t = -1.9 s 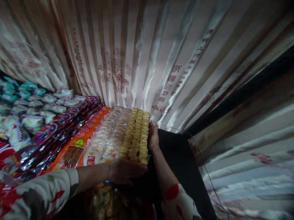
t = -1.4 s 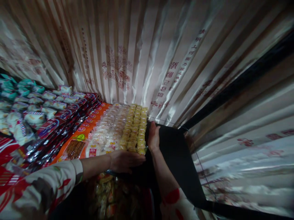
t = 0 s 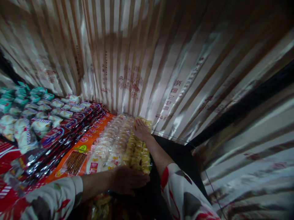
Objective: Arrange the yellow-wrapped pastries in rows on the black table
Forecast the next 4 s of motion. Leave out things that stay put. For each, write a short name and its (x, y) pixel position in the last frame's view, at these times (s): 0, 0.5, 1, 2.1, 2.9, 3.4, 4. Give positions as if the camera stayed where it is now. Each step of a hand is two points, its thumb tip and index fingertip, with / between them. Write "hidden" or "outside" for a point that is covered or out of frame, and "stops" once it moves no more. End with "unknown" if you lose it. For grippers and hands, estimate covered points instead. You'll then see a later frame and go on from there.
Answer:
left hand: (137, 197)/(148, 184) (136, 197)/(148, 184) (137, 197)/(148, 184) (137, 196)/(149, 187) (137, 199)/(148, 186) (136, 199)/(148, 186) (136, 198)/(147, 191)
right hand: (133, 126)/(136, 121) (134, 124)/(136, 119) (134, 124)/(136, 119) (129, 131)/(131, 124) (123, 148)/(124, 136) (163, 153)/(159, 144) (149, 176)/(150, 159)

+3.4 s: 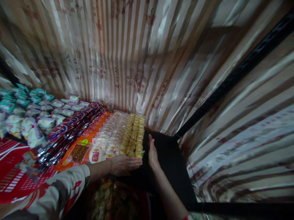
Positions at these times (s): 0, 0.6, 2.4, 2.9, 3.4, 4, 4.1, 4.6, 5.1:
left hand: (131, 177)/(140, 167) (131, 176)/(140, 171) (125, 184)/(135, 183) (126, 183)/(134, 185) (130, 182)/(134, 182) (120, 168)/(117, 156) (120, 166)/(116, 154) (116, 163)/(117, 160) (116, 160)/(117, 161)
right hand: (152, 140)/(150, 135) (141, 158)/(143, 146) (133, 161)/(139, 147) unknown

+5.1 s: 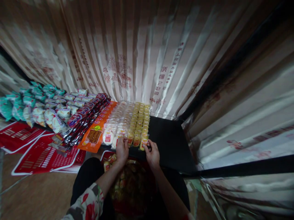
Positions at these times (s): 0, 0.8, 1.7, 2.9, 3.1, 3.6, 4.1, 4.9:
yellow-wrapped pastry: hidden hidden hidden hidden hidden (135, 169) (133, 170) (154, 165)
left hand: (126, 140)/(127, 141) (130, 143)/(130, 142) (132, 145)/(133, 145) (131, 172)/(131, 166) stops
right hand: (145, 144)/(146, 140) (144, 144)/(146, 143) (144, 143)/(146, 142) (136, 174)/(130, 170) (136, 176)/(131, 174) (139, 172)/(134, 168) (141, 174)/(135, 165) (156, 162)/(151, 158)

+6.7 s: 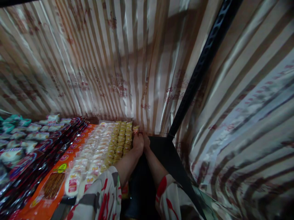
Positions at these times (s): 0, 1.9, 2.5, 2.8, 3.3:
left hand: (143, 133)/(143, 132) (145, 192)/(146, 178) outside outside outside

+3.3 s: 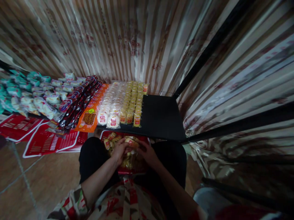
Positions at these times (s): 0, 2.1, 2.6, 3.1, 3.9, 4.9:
yellow-wrapped pastry: (132, 142) (148, 90) (147, 91) stops
right hand: (137, 149)/(136, 142) (148, 93)/(149, 92) (148, 94)/(148, 93) (152, 109)/(149, 107) (133, 162)/(130, 162) (142, 153)/(139, 147)

